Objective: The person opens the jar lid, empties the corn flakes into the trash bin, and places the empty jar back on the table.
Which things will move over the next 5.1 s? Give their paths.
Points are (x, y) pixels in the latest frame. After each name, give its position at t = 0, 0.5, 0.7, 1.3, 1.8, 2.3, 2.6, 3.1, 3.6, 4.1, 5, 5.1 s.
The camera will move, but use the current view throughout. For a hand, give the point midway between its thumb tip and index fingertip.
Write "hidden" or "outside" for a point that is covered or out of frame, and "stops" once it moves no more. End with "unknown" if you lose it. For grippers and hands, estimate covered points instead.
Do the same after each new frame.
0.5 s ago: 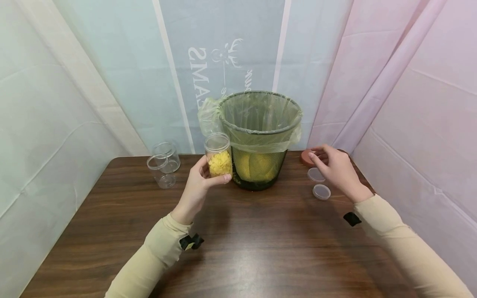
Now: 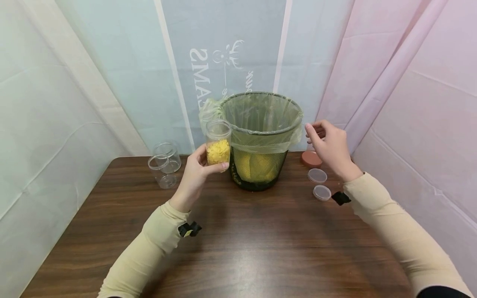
clear plastic jar: (218, 143) (217, 136) (217, 132) (217, 124) (220, 114) (224, 112) stops
left hand: (227, 155) (223, 148) (223, 146) (216, 135) (217, 121) (217, 115) (218, 112) (217, 110) (219, 107) (219, 106) (218, 103) (217, 102)
right hand: (312, 127) (306, 114) stops

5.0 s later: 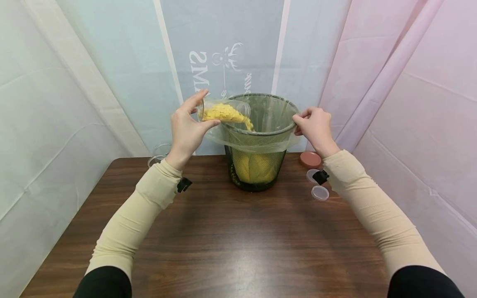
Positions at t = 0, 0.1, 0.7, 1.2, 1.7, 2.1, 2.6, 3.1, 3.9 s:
left hand: (217, 104) (216, 104) (214, 107) (217, 106) (217, 105) (218, 104) (219, 103) (221, 101) (227, 97)

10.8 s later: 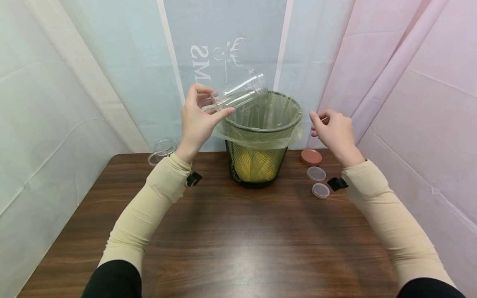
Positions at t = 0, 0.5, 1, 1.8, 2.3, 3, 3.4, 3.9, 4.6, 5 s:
clear plastic jar: (237, 93) (232, 87) (223, 91) (210, 100) (197, 110) (192, 133) (188, 148) (177, 164) (162, 173) (158, 176)
left hand: (225, 99) (222, 102) (218, 100) (211, 113) (202, 118) (200, 143) (196, 154) (184, 167) (167, 178) (161, 181)
right hand: (318, 116) (321, 119) (321, 124) (320, 136) (316, 146) (312, 156) (309, 164) (305, 169) (307, 175) (309, 178)

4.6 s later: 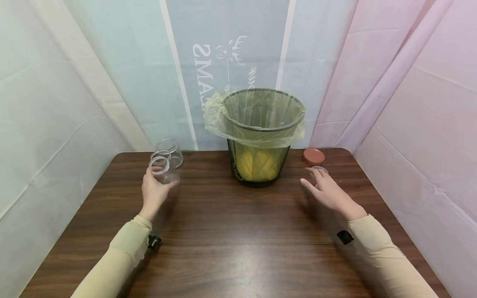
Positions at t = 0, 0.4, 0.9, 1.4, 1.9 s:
clear plastic jar: (164, 171) (160, 175) (159, 179) stops
left hand: (169, 176) (164, 180) (162, 185) (160, 188) (159, 189)
right hand: (309, 175) (311, 177) (315, 180) (316, 183) (317, 184)

